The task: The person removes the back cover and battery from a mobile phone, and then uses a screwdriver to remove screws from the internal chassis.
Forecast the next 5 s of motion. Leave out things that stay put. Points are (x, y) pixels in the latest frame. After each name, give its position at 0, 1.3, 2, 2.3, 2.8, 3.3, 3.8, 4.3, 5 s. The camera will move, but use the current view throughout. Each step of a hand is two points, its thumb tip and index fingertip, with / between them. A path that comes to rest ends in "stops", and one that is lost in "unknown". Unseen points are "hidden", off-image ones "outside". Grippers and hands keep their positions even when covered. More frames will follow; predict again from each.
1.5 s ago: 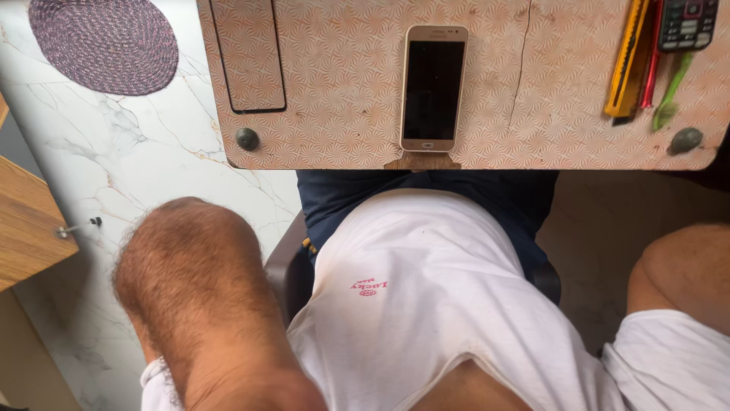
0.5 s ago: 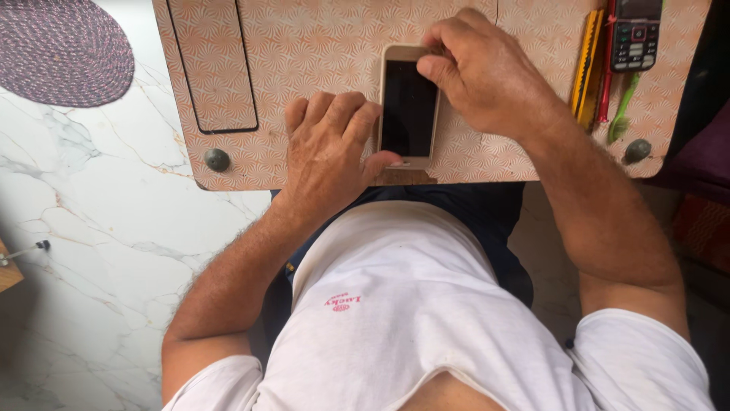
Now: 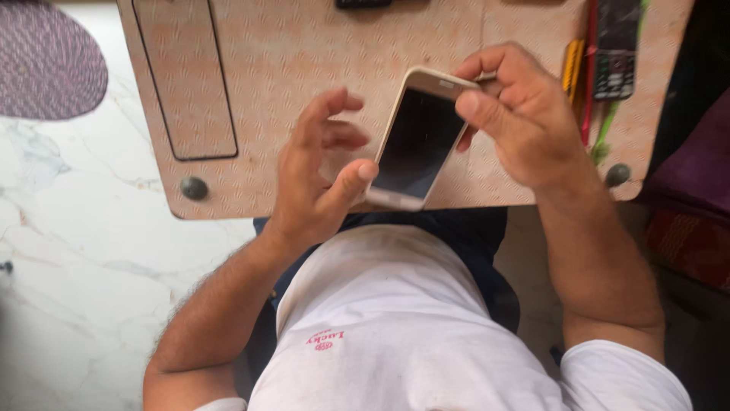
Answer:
gold smartphone: (420, 139) (403, 118) (417, 113) (418, 108) (410, 98) (434, 95) (435, 96) (404, 119) (373, 72)
black and red keypad phone: (616, 48) (617, 46) (531, 90) (545, 75) stops
left hand: (372, 172)/(359, 112) (407, 115)/(396, 107) (414, 126)/(377, 49) (402, 135)/(389, 90) (395, 151)/(372, 142) (408, 137)/(373, 98) (387, 124)/(407, 116) (364, 97)/(430, 110) (324, 44)/(380, 38)
right hand: (460, 105)/(452, 84) (566, 90)/(592, 83) (509, 111)/(548, 87) (470, 122)/(490, 106) (389, 124)/(413, 57) (426, 75)/(449, 29) (494, 47)/(474, 32) (381, 111)/(406, 59) (372, 179)/(378, 56)

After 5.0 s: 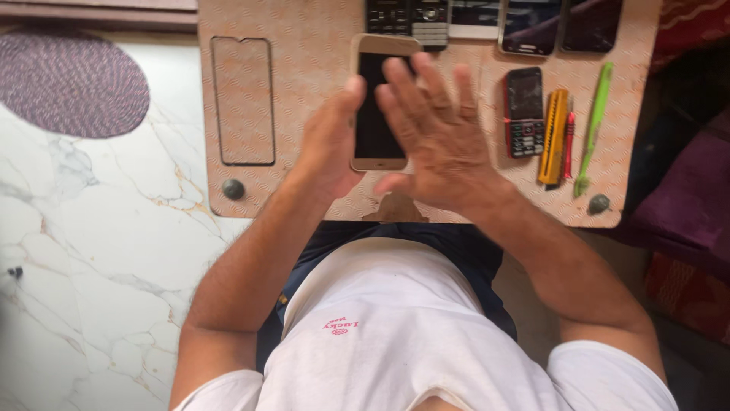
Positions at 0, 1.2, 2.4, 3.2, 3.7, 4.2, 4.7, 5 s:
gold smartphone: (384, 103) (416, 134) stops
black and red keypad phone: (524, 112) (524, 112) (524, 112) (532, 109) (527, 130) stops
left hand: (349, 76)/(392, 76) (411, 144)/(409, 109) (414, 144)/(411, 109) (412, 145)/(407, 110) (417, 143)/(409, 111) (415, 141)/(406, 107) (412, 142)/(405, 107) (406, 147)/(405, 107)
right hand: (380, 190)/(391, 88) (441, 127)/(453, 85) (457, 133)/(460, 86) (485, 126)/(523, 102) (501, 134)/(547, 112) (453, 132)/(463, 113) (448, 127)/(453, 105) (451, 126)/(453, 108)

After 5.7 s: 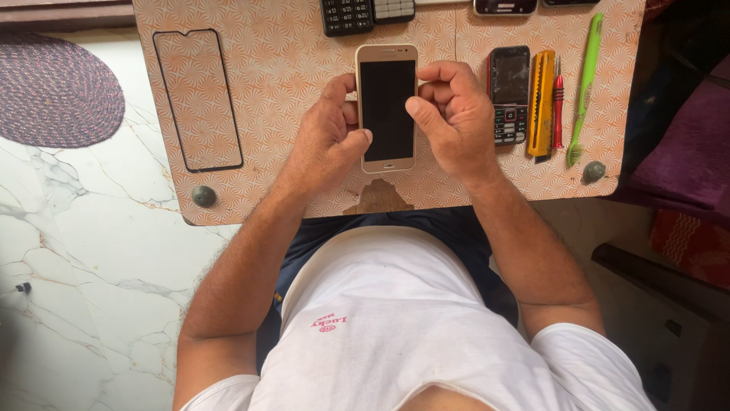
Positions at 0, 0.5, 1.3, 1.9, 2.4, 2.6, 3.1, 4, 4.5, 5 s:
gold smartphone: (387, 108) (398, 119) (397, 125) (398, 123) (397, 120) (399, 120) (397, 117) (399, 120) (409, 123) (415, 108)
gold phone back cover: hidden hidden (396, 128) (394, 127) (393, 125) (395, 126) (394, 124) (395, 126) (405, 131) (401, 109)
left hand: (359, 134)/(366, 82) (367, 134)/(385, 85) (372, 122)/(362, 81) (402, 163)/(415, 152) (397, 165)/(420, 157) (398, 160)/(420, 158) (405, 160)/(413, 164) (406, 163)/(416, 163) (414, 165)/(420, 111) (419, 181)/(423, 82)
right hand: (414, 101)/(422, 75) (406, 119)/(407, 83) (440, 144)/(382, 100) (430, 110)/(378, 130) (420, 104)/(373, 117) (421, 106)/(374, 117) (418, 109)/(376, 98) (416, 109)/(377, 113) (424, 110)/(374, 106) (432, 113)/(385, 75)

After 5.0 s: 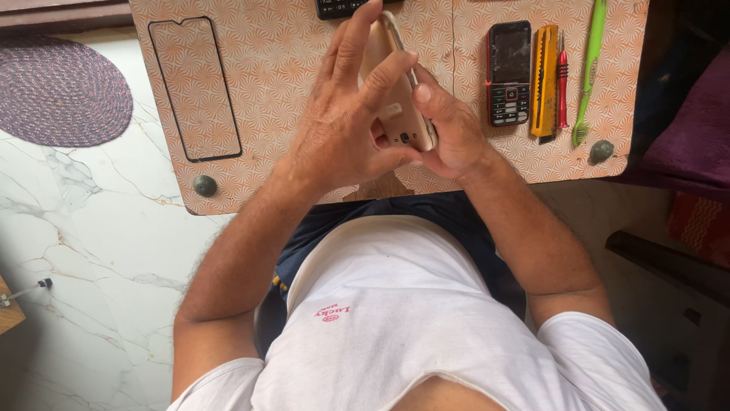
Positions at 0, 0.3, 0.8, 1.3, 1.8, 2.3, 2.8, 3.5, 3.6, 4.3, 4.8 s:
gold smartphone: (408, 86) (411, 86) (401, 78) (397, 76) (382, 94) (378, 101) (385, 102) (359, 90) (355, 90) (345, 84) (342, 81)
gold phone back cover: (394, 87) (396, 91) (277, 65) (230, 43) (235, 9) (255, 33) stops
left hand: (416, 162)/(414, 57) (415, 149)/(413, 50) (250, 101)/(266, 8) (165, 48)/outside (196, 16)/outside (365, 103)/(349, 60) (338, 131)/(380, 99) (300, 73)/(377, 80) (293, 68)/(377, 78) (275, 71)/(367, 62) (277, 71)/(365, 55)
right hand: (424, 89)/(377, 55) (426, 84)/(379, 58) (450, 76)/(378, 73) (444, 80)/(368, 63) (404, 118)/(372, 78) (407, 130)/(387, 69) (420, 76)/(408, 28) (378, 137)/(369, 84) (380, 132)/(369, 83) (458, 27)/(458, 5) (451, 9)/outside

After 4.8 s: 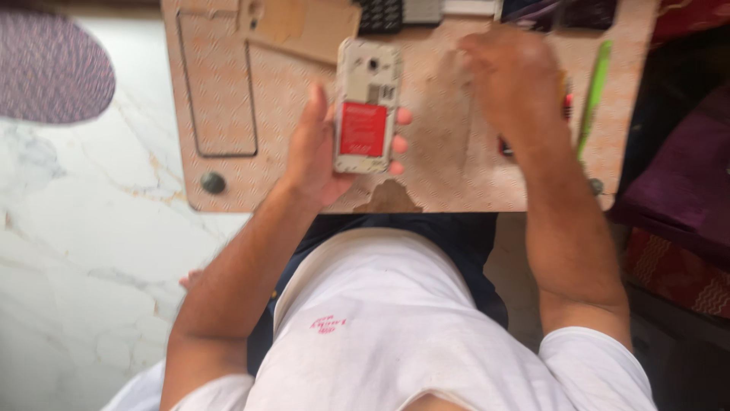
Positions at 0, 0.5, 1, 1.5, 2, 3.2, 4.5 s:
gold smartphone: (366, 106) (364, 110) (349, 111) (348, 100) (337, 129) (371, 115) (376, 34)
green spray bottle: hidden hidden outside outside (246, 336) (549, 47) outside
left hand: (307, 88)/(389, 86) (315, 88)/(386, 94) (324, 97)/(371, 95) (329, 88)/(371, 79) (312, 127)/(359, 117) (350, 100)/(391, 99) (373, 25)/(394, 26)
right hand: (471, 57)/(466, 47) (378, 140)/(385, 137) (220, 325)/(153, 249) outside (299, 291)/(260, 230) (514, 56)/(554, 8) (486, 43)/outside

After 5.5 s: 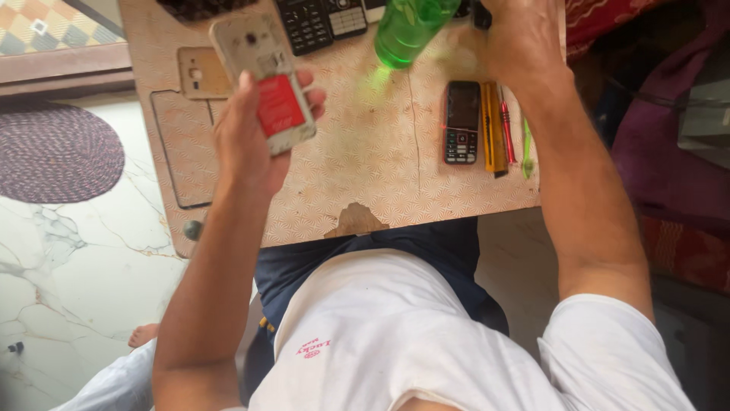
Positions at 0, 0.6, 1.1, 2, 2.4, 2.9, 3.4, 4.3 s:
gold smartphone: (263, 83) (212, 130) (30, 182) (152, 146) (320, 148) (349, 137) (323, 141) (321, 140)
gold phone back cover: (222, 73) (222, 73) (177, 76) (198, 84) stops
left hand: (243, 76)/(283, 65) (174, 139)/(226, 104) outside/(26, 151) (106, 159)/(162, 116) (278, 134)/(340, 124) (327, 144)/(360, 131) (298, 132)/(342, 125) (297, 125)/(341, 119)
right hand: (456, 44)/outside (431, 124)/(451, 94) (211, 101)/(203, 50) (228, 124)/(248, 101) (405, 128)/(413, 122) (372, 113)/(370, 85) (374, 165)/(375, 160) (498, 123)/(506, 106)

